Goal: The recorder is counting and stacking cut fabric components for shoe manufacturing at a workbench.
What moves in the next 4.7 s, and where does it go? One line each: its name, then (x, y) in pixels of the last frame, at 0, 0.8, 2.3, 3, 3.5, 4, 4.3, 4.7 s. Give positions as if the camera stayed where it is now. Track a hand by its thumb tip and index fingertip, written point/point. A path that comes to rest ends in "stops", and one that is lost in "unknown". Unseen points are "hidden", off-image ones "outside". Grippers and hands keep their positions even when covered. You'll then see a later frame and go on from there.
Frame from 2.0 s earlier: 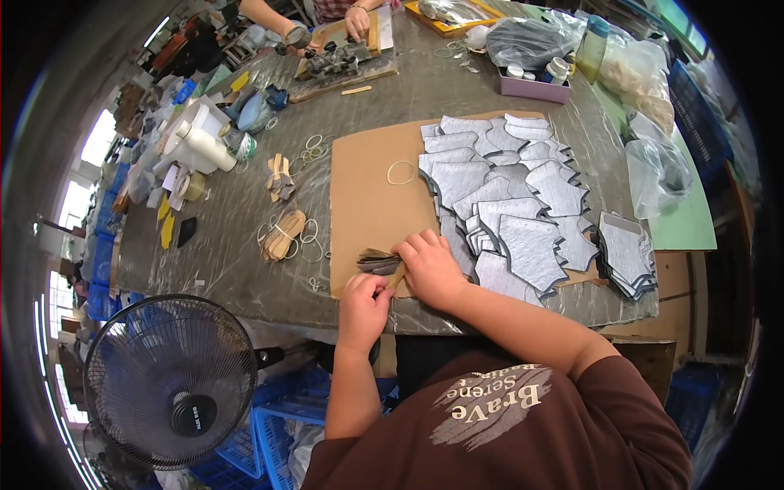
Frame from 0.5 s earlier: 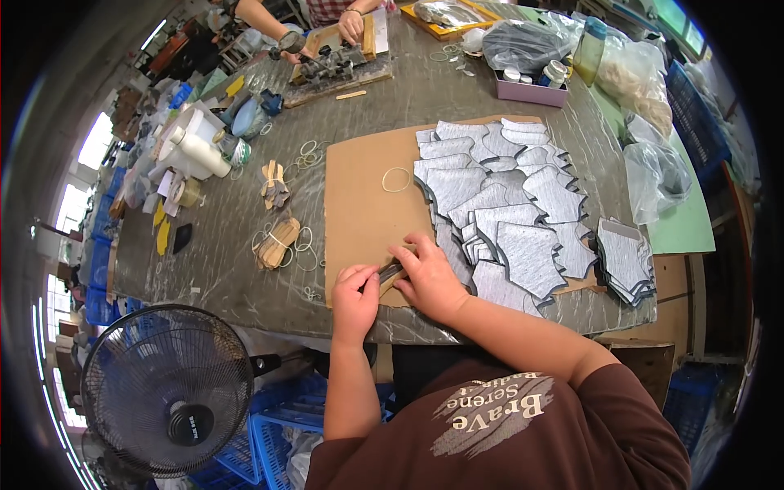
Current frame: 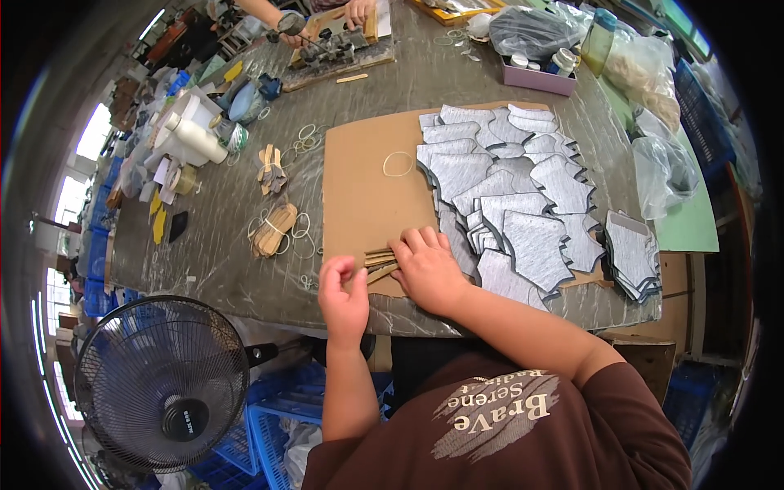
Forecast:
left hand: (361, 273)/(351, 258) (341, 280)/(339, 273) (365, 284)/(364, 277) (370, 274)/(373, 270) (377, 271)/(374, 268) (381, 268)/(363, 255) (380, 269)/(366, 263) (368, 282)/(362, 279)
right hand: (398, 275)/(395, 249) (397, 276)/(393, 248) (406, 265)/(396, 246) (407, 265)/(396, 247) (416, 277)/(395, 243) (405, 259)/(398, 243) stops

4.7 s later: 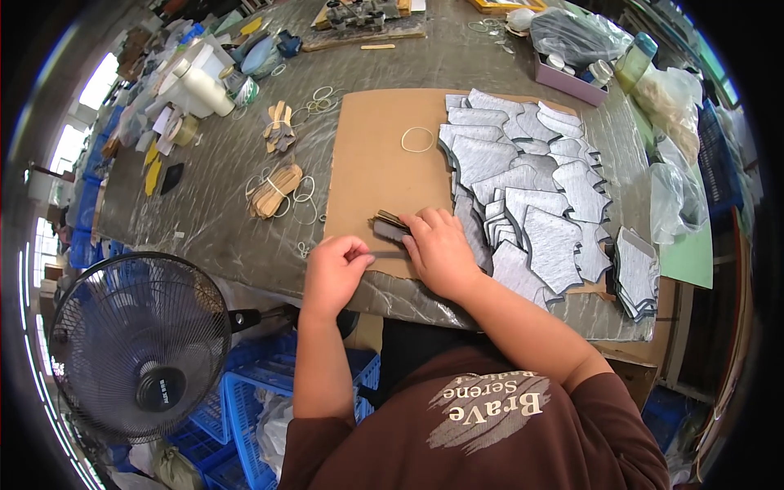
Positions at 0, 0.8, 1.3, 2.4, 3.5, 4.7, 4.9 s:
bundle of gray strips with tan backing: (392, 227) (394, 238) (388, 250) (400, 233) (413, 284) hidden hidden
left hand: (367, 258)/(362, 254) (387, 246)/(383, 221) (344, 220)/(345, 217) (342, 229)/(352, 203) (377, 279)/(374, 278) (387, 249)/(392, 221) (392, 249)/(396, 220)
right hand: (408, 244)/(405, 220) (406, 254)/(400, 223) (404, 260)/(400, 239) (407, 242)/(399, 226) (409, 285)/(388, 281) (414, 254)/(406, 218) (414, 255)/(406, 219)

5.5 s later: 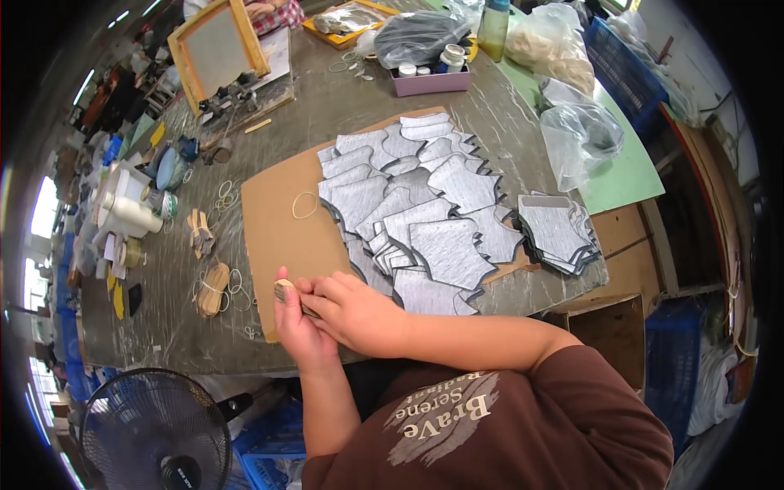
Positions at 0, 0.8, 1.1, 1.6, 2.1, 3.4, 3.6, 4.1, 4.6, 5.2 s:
bundle of gray strips with tan backing: (294, 300) (419, 327) (414, 311) (422, 309) (389, 292) (361, 299) (358, 299) (369, 302) (377, 283) (383, 280)
gray adhesive strip: hidden hidden hidden hidden (434, 301) (442, 264) (433, 263) (447, 279) (440, 262) (441, 260)
left hand: (283, 288)/(283, 269) (416, 312)/(423, 301) (428, 320)/(423, 292) (436, 317)/(429, 286) (407, 292)/(406, 281) (392, 290)/(388, 290) (386, 293)/(381, 294) (401, 297)/(381, 270) (397, 279)/(395, 279) (404, 276)/(400, 277)
right hand: (327, 319)/(310, 296) (447, 325)/(429, 268) (447, 302)/(445, 295) (440, 305)/(438, 302) (442, 300)/(439, 304) (497, 252)/(505, 253) (470, 277)/(470, 262) (467, 284)/(474, 285) (461, 302)/(456, 283) (460, 302)/(456, 289)

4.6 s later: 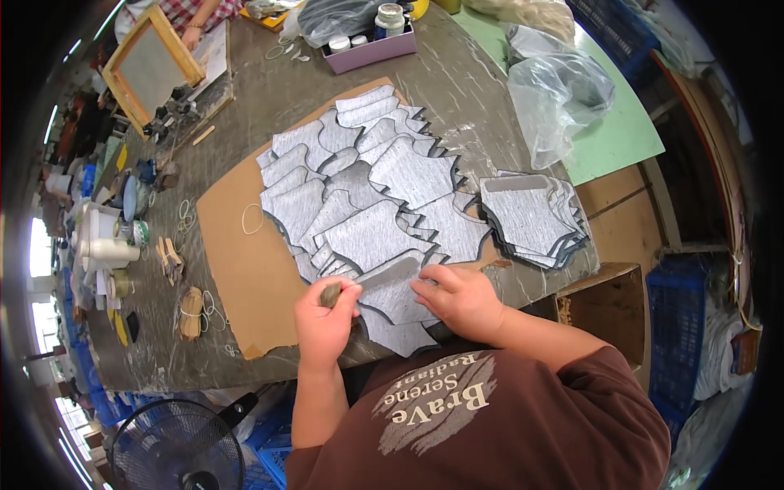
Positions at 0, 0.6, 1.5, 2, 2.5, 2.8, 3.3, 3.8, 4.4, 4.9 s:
bundle of gray strips with tan backing: (331, 295) (338, 288) (328, 309) (353, 312) (374, 318) (345, 314) (293, 318) (377, 322) (318, 327) (338, 309)
light gray cut fabric panel: (398, 293) (398, 293) (409, 300) (532, 218) stops
light gray cut fabric panel: (372, 236) (372, 236) (372, 236) (372, 236) (372, 236) (372, 236) (372, 236) (366, 244) (396, 305) (399, 304)
gray adhesive strip: (387, 274) (390, 268) (398, 291) (524, 187) stops
gray adhesive strip: hidden hidden hidden hidden hidden (381, 320) (333, 298) (352, 299) (374, 300) (388, 282)
left hand: (351, 288)/(349, 288) (360, 282)/(356, 282) (361, 302)/(335, 278) (370, 334)/(362, 275) (405, 357)/(364, 270) (359, 317)/(373, 289) (330, 311)/(324, 313) (401, 318)/(399, 320) (343, 318)/(338, 312) (360, 299)/(358, 299)
right hand: (425, 303)/(417, 285) (425, 301)/(419, 289) (437, 280)/(445, 272) (496, 241)/(497, 227) (392, 317)/(393, 317) (387, 316)/(391, 321) (423, 250)/(426, 251) (407, 244)/(417, 234) (426, 306)/(422, 289) (432, 306)/(416, 292)

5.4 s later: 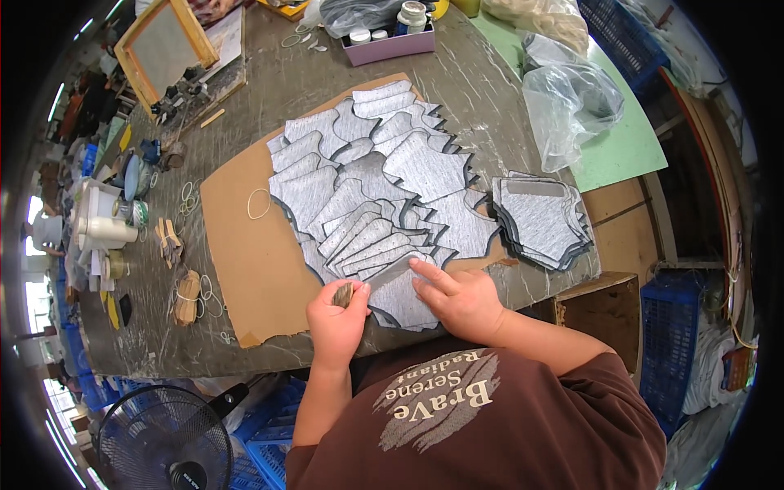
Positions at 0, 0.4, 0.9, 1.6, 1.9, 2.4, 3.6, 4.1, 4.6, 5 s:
bundle of gray strips with tan backing: (343, 295) (348, 318) (347, 311) (342, 304) (351, 313) (377, 314) (340, 295) (346, 289) (347, 288) (350, 308)
light gray cut fabric panel: (403, 298) (405, 299) (408, 310) (530, 219) (540, 218) stops
light gray cut fabric panel: (415, 324) (415, 324) (415, 324) (415, 324) (415, 324) (415, 324) (415, 324) (415, 324) (415, 324) (415, 307)
gray adhesive strip: (392, 273) (395, 276) (448, 241) (520, 193) (528, 191) stops
left hand: (363, 287)/(361, 287) (366, 298)/(358, 298) (368, 304)/(360, 291) (356, 293)/(360, 293) (351, 314)/(364, 295) (399, 343)/(374, 278) (363, 291)/(361, 290) (370, 284)/(367, 284) (370, 283)/(365, 284) (371, 291)/(364, 289)
right hand: (437, 302)/(422, 286) (423, 291)/(422, 260) (423, 290)/(425, 280) (552, 193)/(540, 171) (444, 296)/(439, 287) (390, 318)/(393, 317) (435, 303)/(431, 296) (441, 309)/(419, 294) (441, 309)/(424, 295) (428, 290)/(428, 259)

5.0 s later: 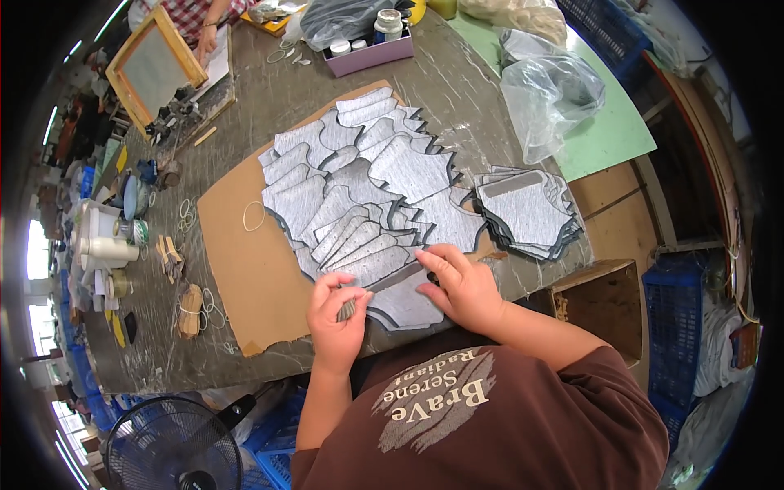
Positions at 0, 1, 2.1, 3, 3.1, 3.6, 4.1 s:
bundle of gray strips with tan backing: (347, 310) (355, 321) (366, 316) (376, 331) (378, 331) (337, 304) (339, 297)
light gray cut fabric panel: (403, 301) (527, 209) stops
gray adhesive strip: (394, 277) (517, 180) stops
gray adhesive strip: hidden hidden hidden hidden (394, 308) (383, 278) (386, 274)
left hand: (366, 293)/(359, 291) (342, 335)/(354, 274) (367, 343)/(380, 275) (389, 316)/(385, 308) (386, 314)/(386, 310) (357, 296)/(356, 297) (358, 292)/(357, 293)
right hand: (423, 288)/(420, 258) (440, 273)/(436, 265) (382, 315)/(386, 316) (401, 302)/(403, 306) (401, 306)/(404, 310) (421, 289)/(405, 277) (423, 290)/(405, 278)

